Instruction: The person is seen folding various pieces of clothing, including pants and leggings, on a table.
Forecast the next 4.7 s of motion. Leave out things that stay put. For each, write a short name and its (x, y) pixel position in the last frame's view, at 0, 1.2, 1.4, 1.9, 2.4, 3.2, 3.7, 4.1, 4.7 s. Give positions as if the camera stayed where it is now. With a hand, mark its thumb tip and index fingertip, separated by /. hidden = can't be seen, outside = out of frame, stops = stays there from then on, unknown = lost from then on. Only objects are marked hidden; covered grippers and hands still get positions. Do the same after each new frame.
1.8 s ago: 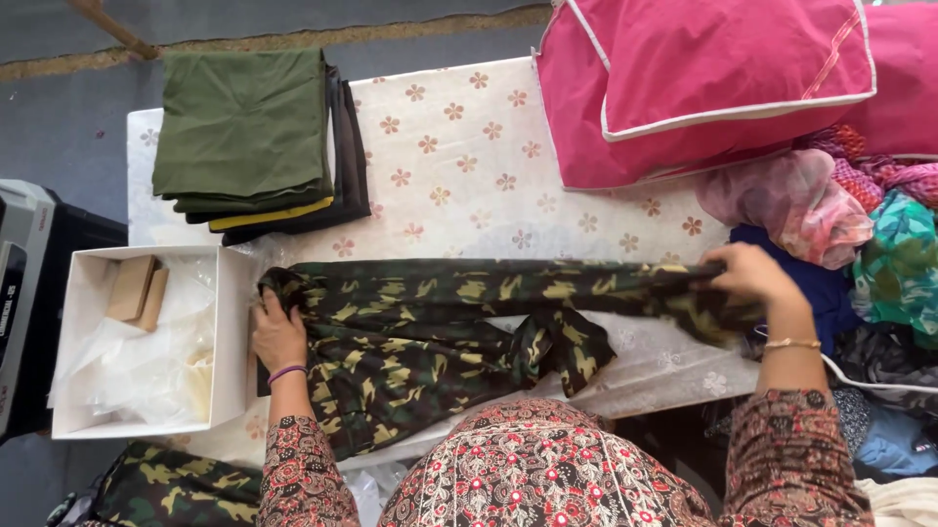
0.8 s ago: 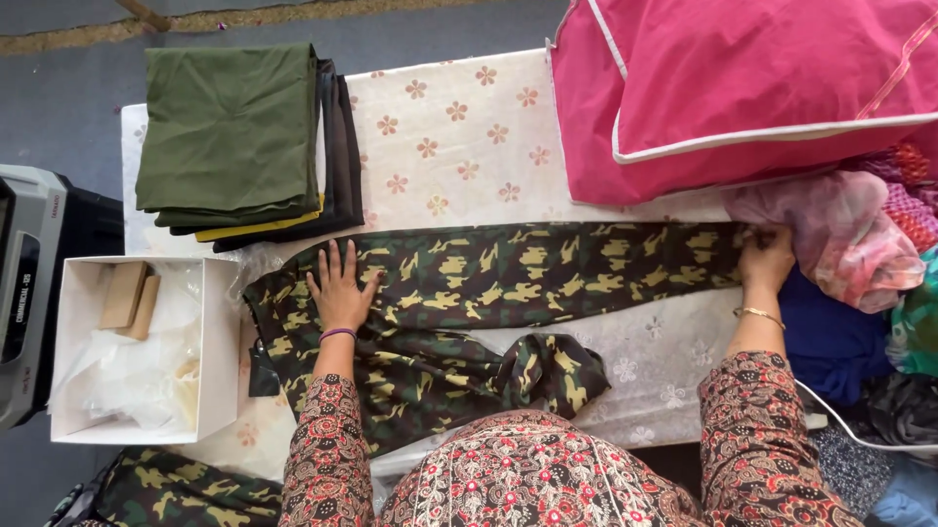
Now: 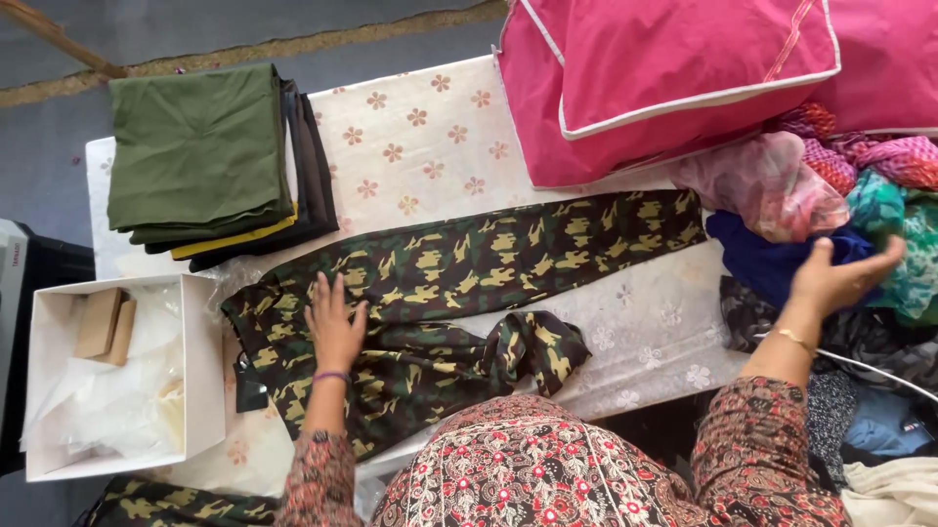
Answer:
green camouflage pants: (432, 300) (433, 311) (433, 313) (460, 306) (444, 287) (455, 288) (453, 280) (461, 284) (463, 289)
left hand: (367, 303)/(339, 272) (269, 471)/(281, 454) (232, 481)/(247, 464) (216, 361)/(221, 344) (296, 308)/(280, 279) (300, 309)/(280, 280) (293, 302)/(280, 280) (291, 293)/(290, 278) (281, 306)/(284, 289)
right hand: (818, 247)/(880, 238) (562, 355)/(564, 319) (577, 371)/(559, 349) (696, 266)/(685, 254) (593, 246)/(583, 229) (652, 229)/(663, 217) (661, 225)/(649, 207) (628, 227)/(630, 219) (641, 250)/(638, 229)

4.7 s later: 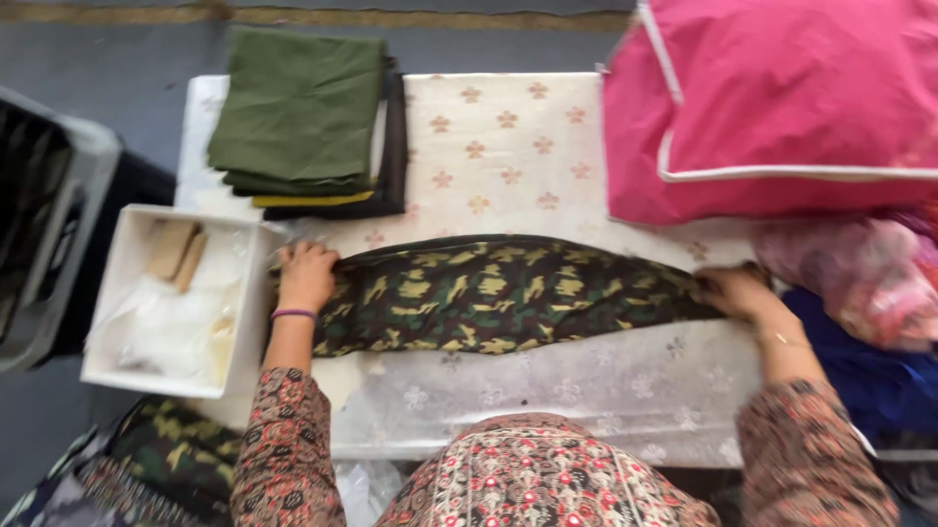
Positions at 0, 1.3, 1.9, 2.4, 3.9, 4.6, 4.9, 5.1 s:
green camouflage pants: (506, 293) (541, 313) (507, 316) (509, 316) (455, 319) (452, 318) (485, 321) (541, 316)
left hand: (329, 269)/(335, 254) (338, 334)/(306, 338) (310, 357)/(276, 355) (397, 298)/(393, 280) (470, 306)/(488, 302) (462, 328)/(453, 303) (416, 336)/(412, 322) (424, 342)/(423, 330)
right hand: (696, 296)/(697, 273) (781, 304)/(795, 314) (759, 296)/(794, 296) (715, 294)/(715, 281) (591, 294)/(606, 254) (604, 311)/(623, 298) (657, 296)/(660, 287) (693, 284)/(702, 268)

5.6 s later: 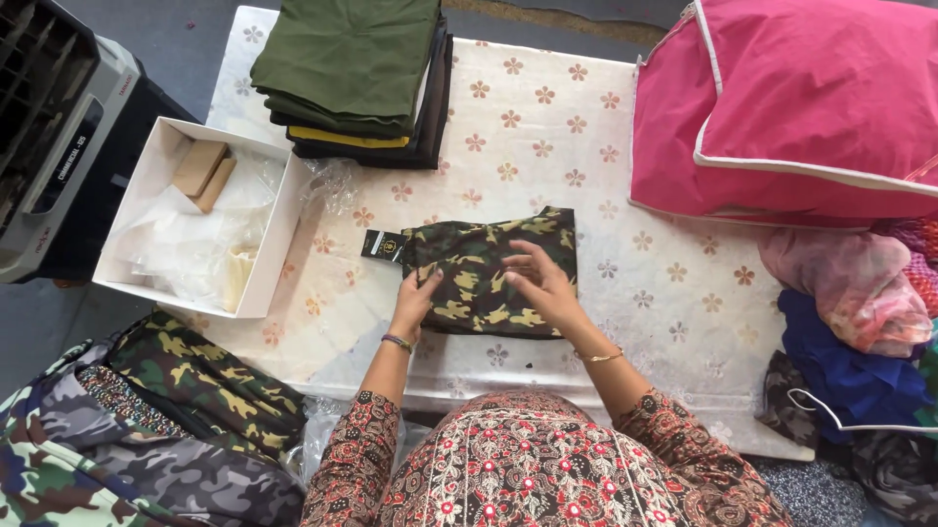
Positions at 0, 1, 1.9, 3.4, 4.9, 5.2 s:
green camouflage pants: (488, 274) (516, 209) (489, 84) (478, 90) stops
grey camouflage pants: (865, 454) (865, 454) (865, 454) (865, 454) outside outside
left hand: (436, 272)/(443, 268) (501, 192)/(503, 182) (470, 137)/(483, 143) (470, 290)/(465, 255) (476, 327)/(472, 295) (512, 349)/(508, 321)
right hand: (510, 278)/(512, 245) (586, 284)/(607, 260) (582, 278)/(597, 252) (690, 397)/(692, 393) outside (688, 473)/(682, 481)

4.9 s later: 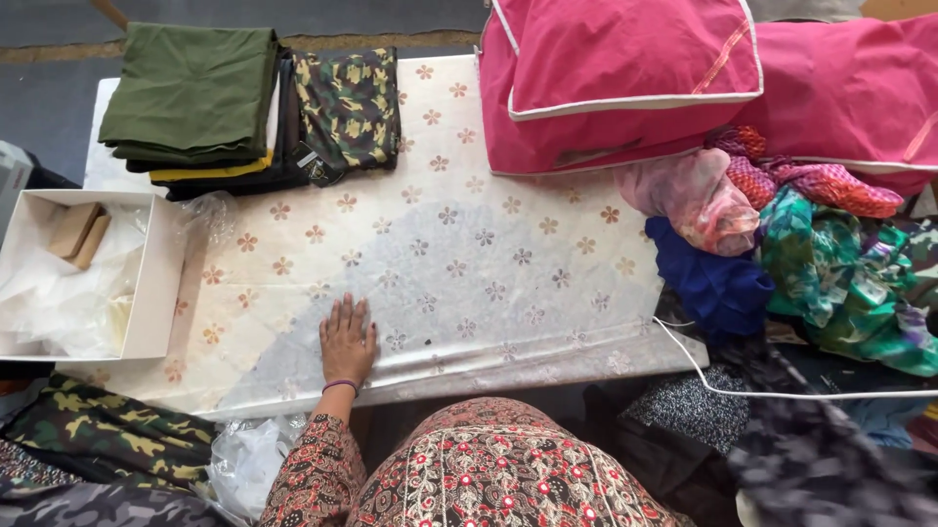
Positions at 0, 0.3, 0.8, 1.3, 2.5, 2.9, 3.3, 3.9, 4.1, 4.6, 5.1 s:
grey camouflage pants: (806, 446) (694, 430) (502, 382) (338, 292) (405, 266) (386, 258) (427, 242) (473, 240) (493, 259) (425, 202) (384, 248)
left hand: (373, 325)/(364, 296) (407, 336)/(399, 311) (434, 372)/(441, 375) (233, 239)/(252, 211) (309, 290)/(292, 274) (381, 320)/(359, 265) (390, 308)/(394, 284) (427, 359)/(456, 335) (435, 346)/(451, 333) (337, 180)/(347, 171) (314, 281)/(277, 257)
right hand: (878, 448)/(854, 441) (586, 412)/(586, 423) (549, 315)/(549, 309) (567, 317)/(575, 294) (606, 212)/(633, 193) (476, 269)/(465, 224) (527, 223)/(528, 216) (562, 228)/(576, 216) (605, 215)/(623, 204) (507, 313)/(517, 300) (484, 196)/(484, 193)

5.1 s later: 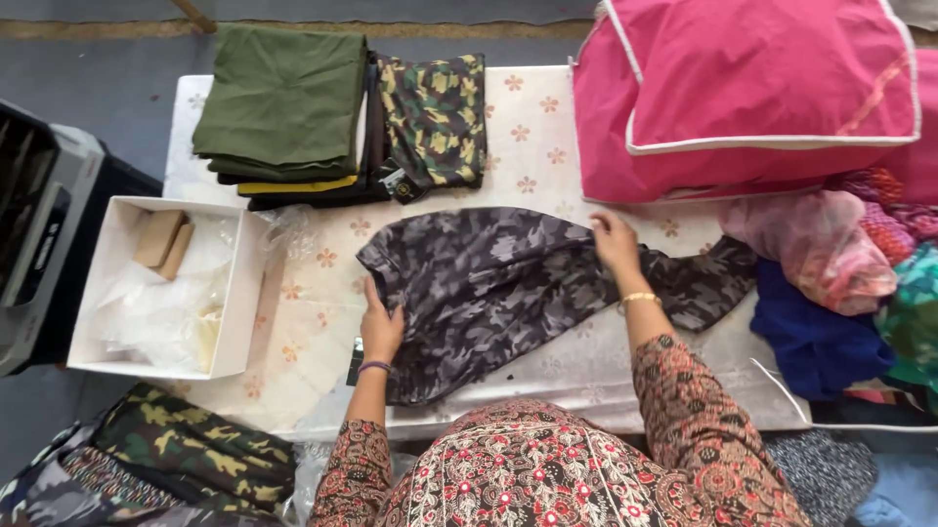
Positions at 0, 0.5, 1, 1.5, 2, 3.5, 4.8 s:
grey camouflage pants: (506, 293) (469, 325) (485, 311) (464, 305) (460, 298) (452, 280) (455, 286)
left hand: (400, 301)/(363, 275) (354, 303)/(307, 281) (334, 281)/(337, 263) (376, 279)/(358, 246) (362, 259)/(354, 247) (371, 296)/(369, 293) (419, 379)/(400, 335)
right hand: (588, 223)/(587, 218) (514, 303)/(523, 274) (714, 245)/(733, 238) (652, 282)/(670, 265) (669, 347)/(673, 342) (684, 250)/(710, 229) (692, 318)/(728, 300)

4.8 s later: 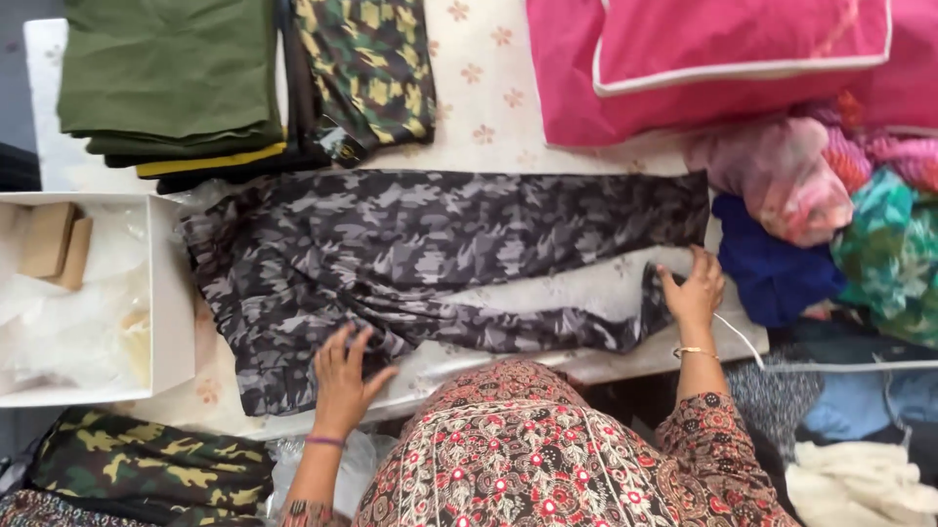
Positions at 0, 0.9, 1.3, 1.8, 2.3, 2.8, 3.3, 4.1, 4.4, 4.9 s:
grey camouflage pants: (418, 263) (422, 263) (445, 264) (448, 223) (464, 230) (475, 237) (481, 255) (489, 274) (483, 260) (480, 265)
left hand: (392, 368)/(366, 327) (195, 415)/(198, 408) (182, 302)/(186, 289) (416, 302)/(414, 283) (396, 313)/(397, 302) (398, 309)/(396, 285) (424, 332)/(428, 326) (264, 294)/(243, 283) (242, 270)/(227, 247) (272, 265)/(270, 240)
right hand: (662, 265)/(696, 243) (756, 258)/(756, 253) (692, 193)/(697, 185) (686, 184)/(711, 157) (717, 166)/(719, 160) (669, 196)/(698, 174) (723, 214)/(734, 203) (535, 234)/(531, 209) (553, 213)/(555, 202) (577, 243)/(573, 220)

